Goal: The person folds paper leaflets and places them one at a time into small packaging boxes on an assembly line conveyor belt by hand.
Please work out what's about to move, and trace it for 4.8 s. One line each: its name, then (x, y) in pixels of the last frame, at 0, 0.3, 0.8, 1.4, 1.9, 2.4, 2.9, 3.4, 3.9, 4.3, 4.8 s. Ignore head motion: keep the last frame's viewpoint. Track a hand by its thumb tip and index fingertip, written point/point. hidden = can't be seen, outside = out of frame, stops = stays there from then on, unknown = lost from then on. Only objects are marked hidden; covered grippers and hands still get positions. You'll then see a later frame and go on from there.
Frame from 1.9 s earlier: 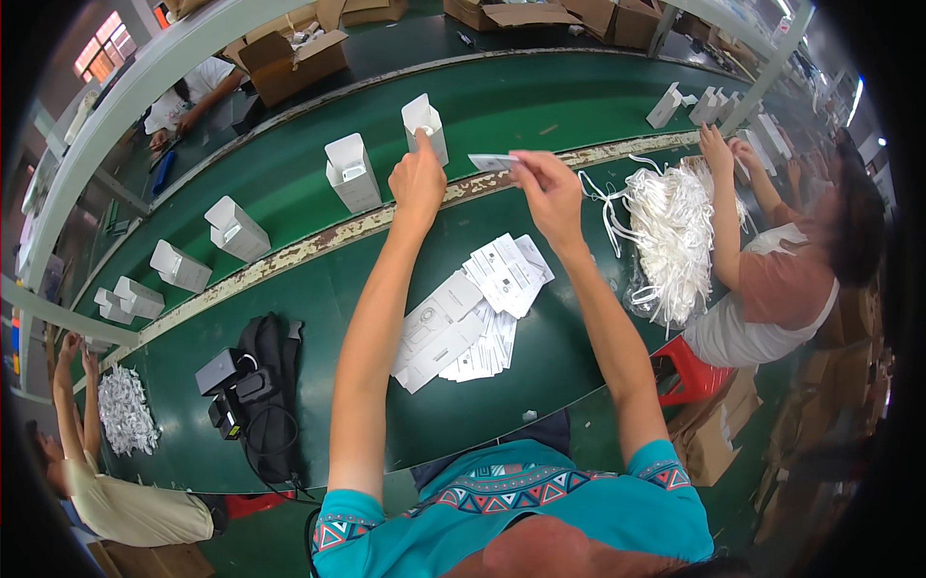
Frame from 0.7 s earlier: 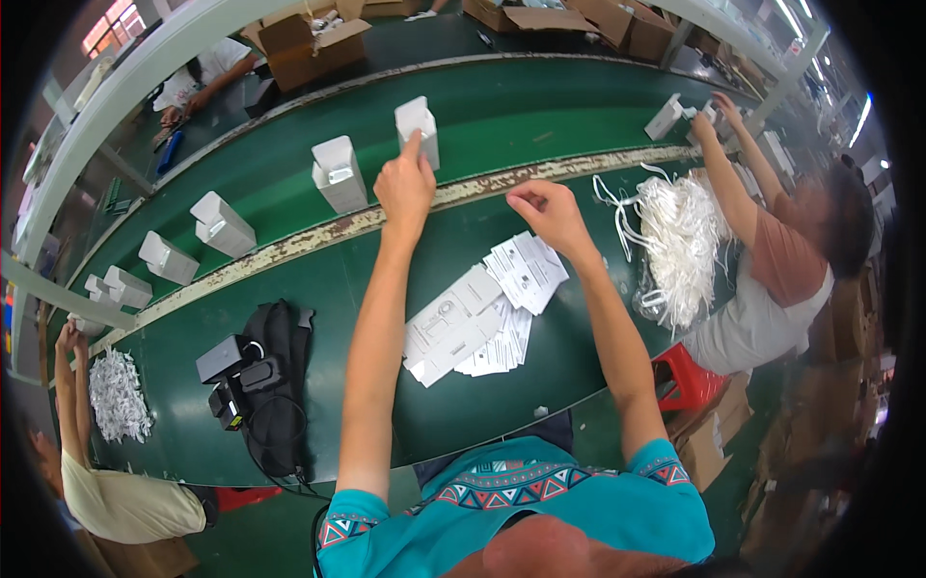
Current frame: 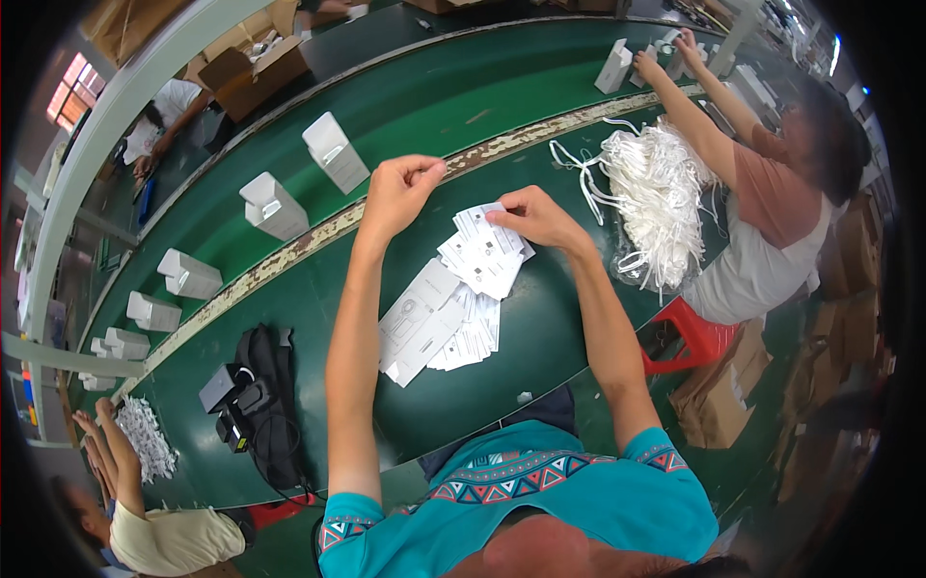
white printed paper leaflet: (488, 234) (490, 235) (495, 227) (487, 225) (488, 220) (511, 240) (529, 240) (512, 237) (500, 243) (502, 241) (527, 179)
flat unfolded white carton: (421, 322) (421, 322) (421, 322) (421, 322) (421, 322) (421, 322) (421, 322) (421, 322) (421, 325) (440, 292) (457, 283)
left hand: (437, 168)/(436, 167) (452, 200)/(446, 197) (454, 225)/(442, 226) (449, 224)/(439, 216) (434, 180)/(427, 180) (450, 177)/(447, 171) (478, 192)/(477, 188) (456, 251)/(434, 222) (432, 281)/(420, 267) (431, 247)/(423, 243) (443, 185)/(442, 187)
right hand: (487, 223)/(497, 227) (475, 225)/(490, 224) (482, 213)/(484, 220) (484, 214)/(488, 219) (490, 204)/(494, 214) (490, 229)/(497, 226) (494, 234)/(498, 226) (496, 233)/(507, 228) (494, 234)/(506, 230) (496, 233)/(508, 229) (514, 172)/(519, 178)

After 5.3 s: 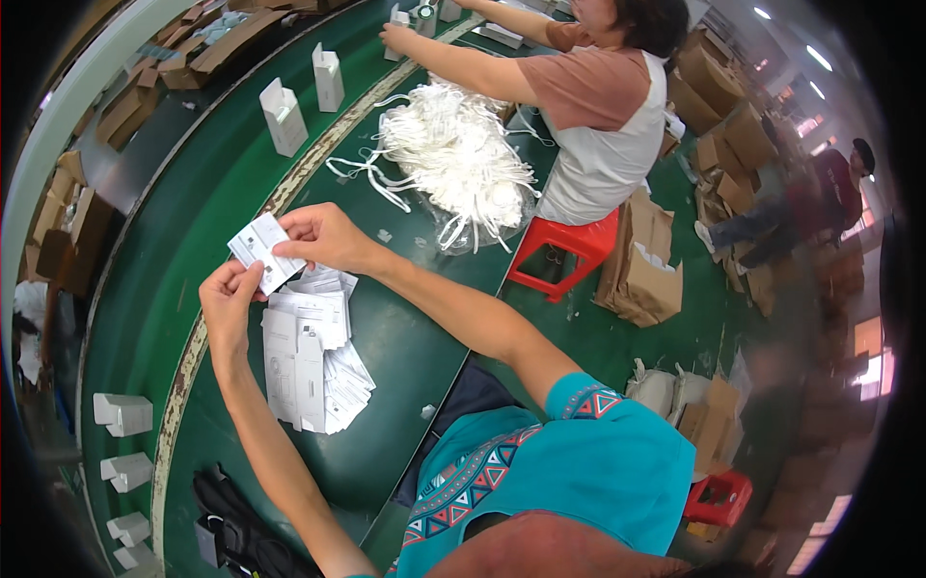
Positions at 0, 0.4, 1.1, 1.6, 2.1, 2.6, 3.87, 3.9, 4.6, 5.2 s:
white printed paper leaflet: (266, 251) (292, 254) (276, 254) (271, 247) (275, 249) (271, 245) (279, 232) (280, 230) (190, 195) (191, 223)
small open white box: (284, 118) (284, 118) (284, 118) (284, 118) (284, 118) (284, 118) (284, 118) (284, 118) (180, 242) (168, 261)
left hand: (260, 265)/(262, 271) (266, 253)/(276, 245) (252, 252)/(255, 250) (252, 250)/(253, 250) (258, 252)/(258, 253) (254, 249)/(255, 249) (261, 242)/(265, 240) (261, 242)/(264, 240) (208, 231)/(202, 220) (198, 252)/(194, 239)
right hand: (281, 248)/(275, 241) (310, 237)/(284, 242) (293, 239)/(272, 240) (282, 235)/(283, 239) (282, 230)/(283, 244) (281, 229)/(281, 241) (299, 224)/(296, 212) (299, 219)/(297, 208) (193, 180)/(188, 176) (191, 219)/(187, 214)

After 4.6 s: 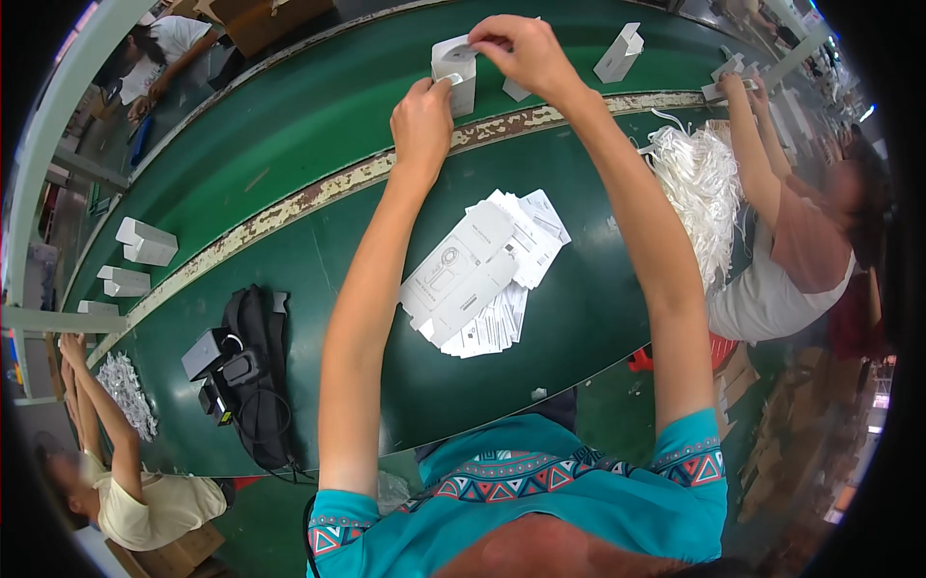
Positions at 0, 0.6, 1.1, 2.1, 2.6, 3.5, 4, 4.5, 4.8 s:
white printed paper leaflet: (466, 52) (442, 75) hidden hidden hidden hidden hidden hidden hidden
white printed paper leaflet: hidden hidden hidden (511, 204) (521, 156) (524, 144) (407, 67) (400, 88) hidden
small open white box: (454, 78) (435, 83) (415, 85) (304, 129) stops
small open white box: (517, 87) (517, 87) (517, 87) (517, 87) (517, 87) (517, 87) (403, 82) (381, 92) (343, 94)
left hand: (448, 95)/(448, 81) (425, 103)/(428, 90) (406, 108)/(410, 92) (468, 121)/(470, 107) (509, 164)/(506, 154) (489, 142)/(483, 116) (409, 104)/(406, 83) (398, 114)/(393, 92) (391, 104)/(380, 78)
right hand: (480, 42)/(476, 35) (445, 71)/(446, 64) (440, 84)/(429, 79) (521, 190)/(520, 190) (541, 159)/(534, 150) (545, 147)/(540, 138) (425, 63)/(416, 55) (429, 95)/(413, 86) (507, 189)/(523, 189)

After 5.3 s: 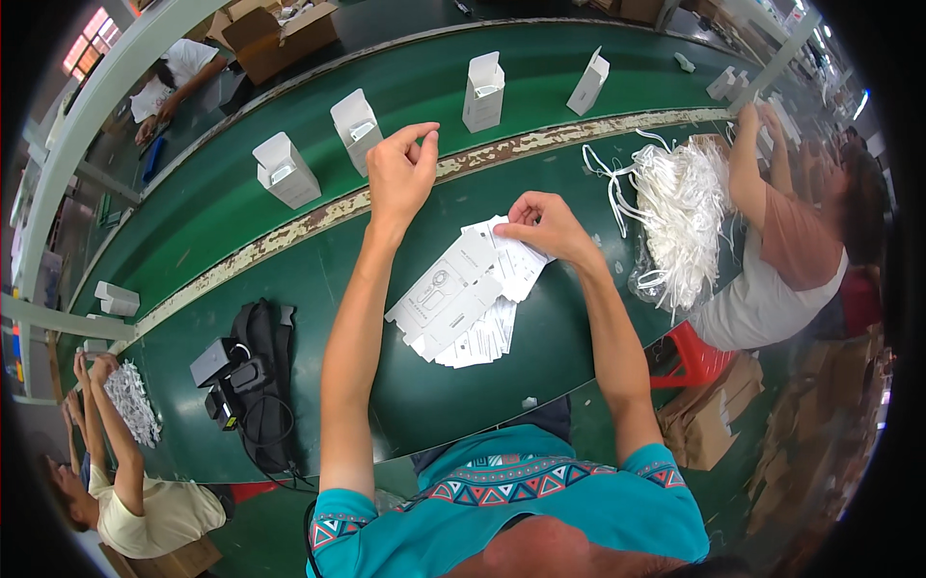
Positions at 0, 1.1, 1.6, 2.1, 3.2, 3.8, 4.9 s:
white printed paper leaflet: (509, 246) (506, 220) (501, 223) (517, 198) (481, 151) (510, 182) (333, 121)
small open white box: (483, 92) (483, 92) (483, 92) (483, 92) (483, 92) (483, 92) (322, 146)
left hand: (432, 137)/(433, 128) (488, 207)/(483, 198) (482, 216)/(472, 207) (486, 206)/(473, 188) (467, 164)/(461, 168) (491, 187)/(489, 187) (341, 152)/(337, 143)
right hand: (502, 225)/(513, 224) (519, 200)/(518, 197) (517, 205)/(517, 207) (531, 187)/(532, 182) (504, 250)/(523, 239) (521, 195)/(510, 182) (348, 110)/(337, 104)

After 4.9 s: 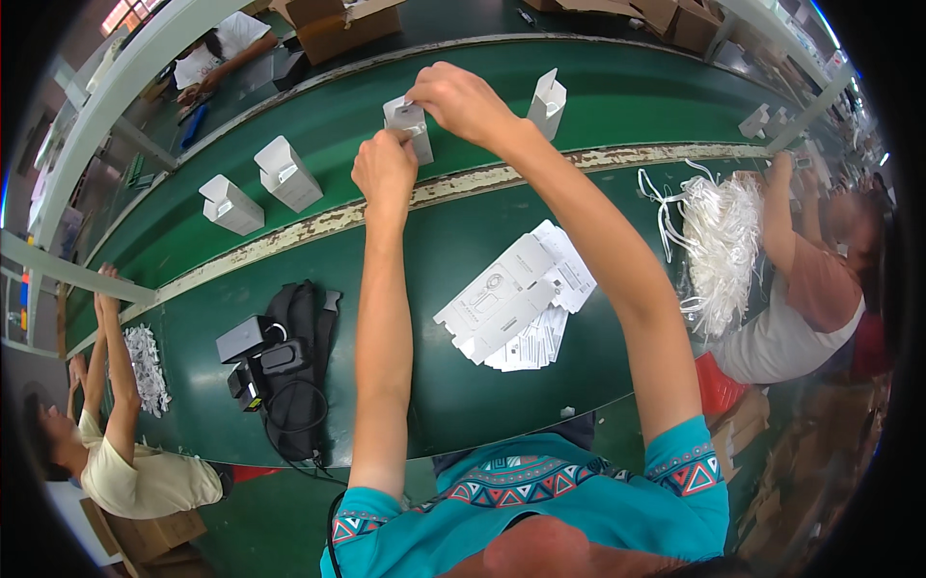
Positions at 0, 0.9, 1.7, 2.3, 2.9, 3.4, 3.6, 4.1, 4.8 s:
white printed paper leaflet: (564, 269) (563, 257) (562, 257) (572, 208) (570, 198) (503, 114) (442, 115) hidden hidden
small open white box: (409, 131) (305, 175) stops
small open white box: (546, 105) (546, 105) (546, 105) (546, 105) (546, 105) (435, 122) (440, 127) (423, 128) (324, 160)
left hand: (407, 143)/(404, 134) (444, 123)/(437, 117) (543, 200)/(539, 194) (562, 195)/(562, 192) (561, 190)/(560, 187) (453, 150)/(437, 128) (441, 147)/(437, 134) (420, 146)/(418, 136) (510, 150)/(502, 147)
right hand: (423, 102)/(413, 95) (556, 231)/(573, 231) (560, 240)/(562, 221) (586, 208)/(578, 192) (585, 201)/(578, 194) (528, 119)/(520, 108) (456, 104)/(447, 96) (456, 129)/(447, 124) (555, 234)/(560, 237)

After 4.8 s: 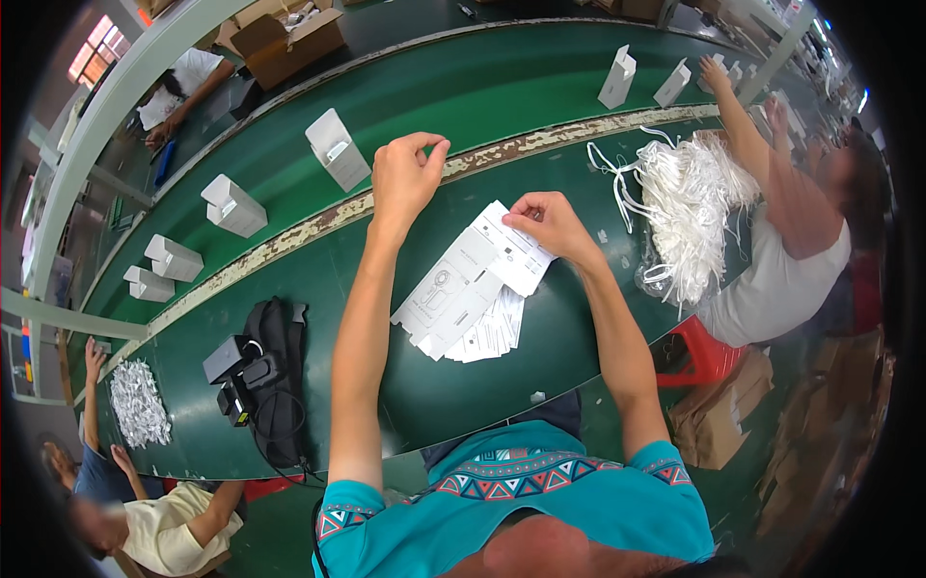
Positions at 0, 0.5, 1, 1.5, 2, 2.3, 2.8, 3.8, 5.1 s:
white printed paper leaflet: (514, 237) (517, 188) (511, 191) (511, 186) (527, 168) (559, 94) (542, 85) (413, 135) (400, 150)
small open white box: (618, 78) (618, 78) (618, 78) (618, 78) (618, 78) (612, 71) (576, 71) (391, 136) (380, 164)
left hand: (443, 145)/(437, 143) (489, 164)/(478, 158) (496, 175)/(498, 179) (499, 179)/(500, 173) (479, 162)/(486, 157) (460, 145)/(467, 142) (459, 146)/(467, 144) (441, 148)/(416, 122) (417, 155)/(408, 132)
right hand: (505, 221)/(511, 222) (533, 182)/(530, 179) (530, 189)/(518, 174) (532, 184)/(523, 172) (532, 169)/(526, 169) (563, 90)/(569, 89) (543, 89)/(545, 89) (430, 117)/(430, 117) (425, 145)/(415, 129)

